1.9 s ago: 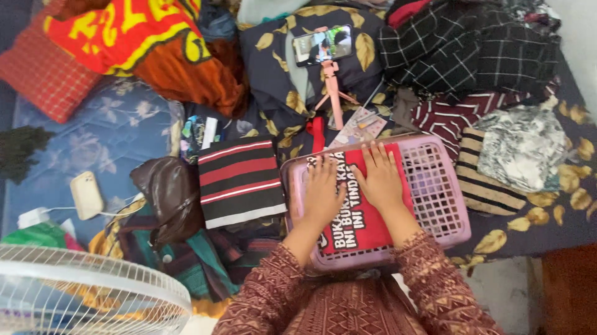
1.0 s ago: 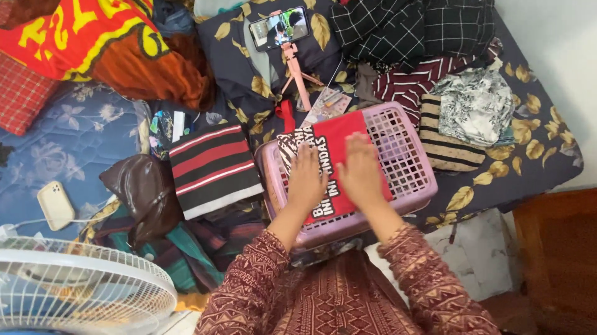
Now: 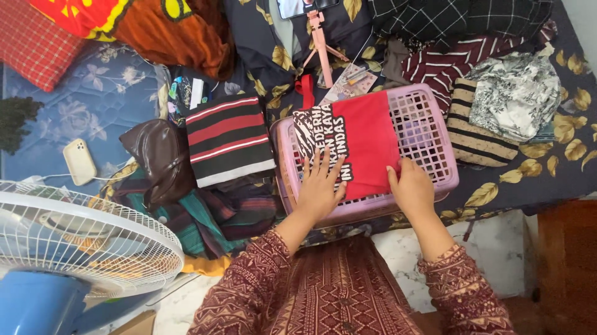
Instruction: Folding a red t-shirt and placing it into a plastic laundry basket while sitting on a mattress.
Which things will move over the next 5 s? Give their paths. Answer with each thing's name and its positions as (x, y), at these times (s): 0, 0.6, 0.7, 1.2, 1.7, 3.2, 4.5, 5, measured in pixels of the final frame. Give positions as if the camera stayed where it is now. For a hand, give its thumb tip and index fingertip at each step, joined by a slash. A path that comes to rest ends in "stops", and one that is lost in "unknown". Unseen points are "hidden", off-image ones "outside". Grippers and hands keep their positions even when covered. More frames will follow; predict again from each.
left hand: (344, 183)/(342, 155) (347, 185)/(342, 155) (347, 185)/(342, 156) (346, 184)/(329, 153) (346, 184)/(328, 154) (313, 120)/(299, 99) (305, 116)/(296, 111) (303, 112)/(296, 111)
right hand: (389, 168)/(401, 164) (390, 161)/(399, 159) (389, 160)/(399, 146) (340, 159)/(339, 141) (363, 143)/(385, 117) (349, 118)/(353, 93) (370, 100)/(371, 95) (370, 95)/(370, 90)

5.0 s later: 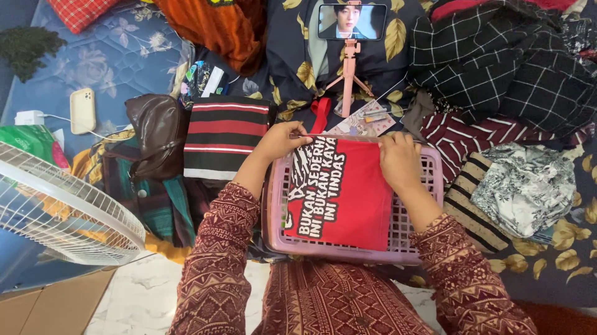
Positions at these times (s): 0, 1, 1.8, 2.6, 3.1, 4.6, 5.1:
red t-shirt with white print: (340, 191) (347, 193) (347, 193) (347, 193) (347, 193) (360, 210) (348, 206)
left hand: (311, 141)/(305, 138) (332, 155)/(318, 131) (344, 185)/(332, 156) (334, 199)/(330, 168) (334, 198)/(330, 168) (406, 229)/(387, 192) (383, 199)/(373, 177)
right hand: (380, 145)/(382, 140) (348, 162)/(367, 140) (363, 174)/(392, 157) (360, 187)/(387, 170) (360, 188)/(387, 171) (409, 197)/(415, 171) (409, 199)/(416, 175)

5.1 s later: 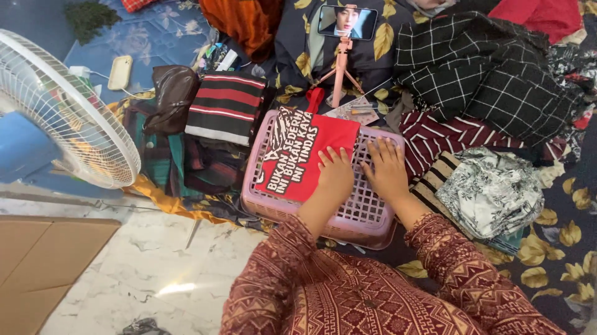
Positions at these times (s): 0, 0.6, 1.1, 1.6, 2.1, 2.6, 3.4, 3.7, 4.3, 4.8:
red t-shirt with white print: (306, 156) (328, 173) (333, 180) (324, 170) (321, 168) (319, 172) (321, 165) (331, 164) stops
left hand: (345, 166)/(338, 144) (292, 151)/(320, 125) (291, 168)/(300, 154) (281, 124)/(281, 123) (295, 123)/(293, 121) (292, 126)/(288, 127) (303, 125)/(297, 104) (331, 146)/(334, 125) (318, 140)/(307, 116) (325, 151)/(325, 124)
right hand: (363, 163)/(370, 140) (369, 161)/(367, 133) (362, 161)/(369, 147) (363, 159)/(371, 154) (364, 136)/(369, 130) (358, 136)/(364, 134) (355, 134)/(363, 124) (334, 142)/(337, 126) (343, 139)/(367, 128) (329, 145)/(346, 128)

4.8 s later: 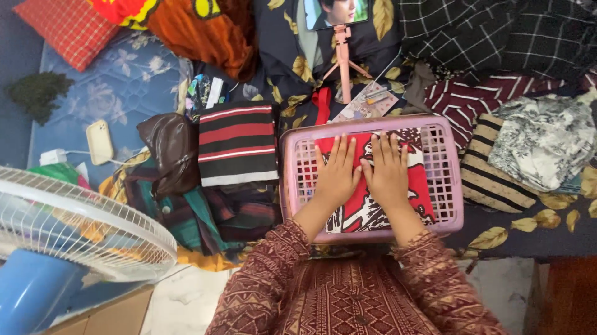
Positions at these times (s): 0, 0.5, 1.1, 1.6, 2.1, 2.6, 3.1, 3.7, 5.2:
red t-shirt with white print: (375, 181) (375, 181) (375, 181) (368, 179) (364, 186) (362, 188) (352, 172) (355, 170) (362, 169)
left hand: (360, 167)/(351, 139) (363, 169)/(356, 138) (356, 148)/(350, 129) (369, 135)/(359, 133) (364, 145)/(352, 146) (354, 148)/(346, 145) (313, 160)/(302, 158) (313, 154)/(310, 151) (329, 131)/(325, 131)
right hand: (362, 160)/(375, 135) (376, 157)/(394, 134) (398, 172)/(418, 151) (402, 172)/(422, 158) (401, 175)/(421, 158) (398, 171)/(415, 152) (411, 156)/(422, 133) (410, 150)/(420, 128) (413, 134)/(418, 131)

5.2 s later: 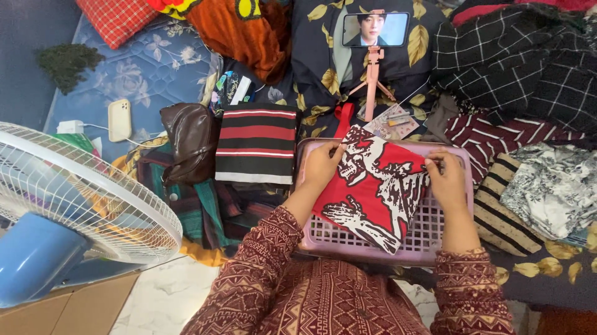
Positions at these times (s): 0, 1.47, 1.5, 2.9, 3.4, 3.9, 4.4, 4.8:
red t-shirt with white print: (371, 188) (368, 179) (368, 179) (362, 177) (362, 178) (372, 181) stops
left hand: (345, 146)/(340, 146) (351, 161)/(340, 132) (351, 161)/(340, 132) (329, 123)/(331, 126) (339, 136)/(333, 120) (352, 153)/(353, 132) stops
right hand: (427, 161)/(431, 159) (361, 166)/(371, 144) (361, 167)/(371, 144) (364, 162)/(390, 139) (370, 159)/(390, 138) (367, 158)/(382, 134) (376, 159)/(395, 136) (409, 142)/(410, 135)

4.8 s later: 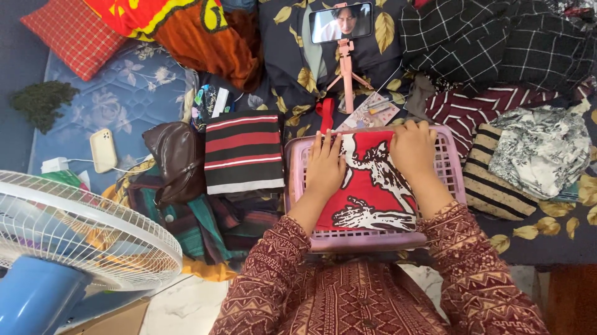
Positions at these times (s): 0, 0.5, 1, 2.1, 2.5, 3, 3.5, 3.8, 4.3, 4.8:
red t-shirt with white print: (367, 181) (367, 181) (365, 181) (365, 181) (365, 181) (365, 186) (351, 182) (301, 155) (282, 129) (270, 126)
left hand: (343, 156)/(338, 134) (342, 155)/(339, 134) (341, 155)/(337, 133) (342, 184)/(322, 159) (322, 170)/(309, 161) (333, 184)/(318, 168) (321, 186)/(304, 163) (262, 159)/(260, 146) (269, 123)/(264, 104) (272, 126)/(267, 109)
right hand: (395, 135)/(395, 128) (392, 131)/(398, 124) (357, 150)/(372, 127) (384, 180)/(404, 159) (389, 186)/(408, 164) (399, 202)/(415, 177) (390, 182)/(383, 166) (337, 153)/(328, 139) (308, 123)/(309, 104) (387, 97)/(401, 91)

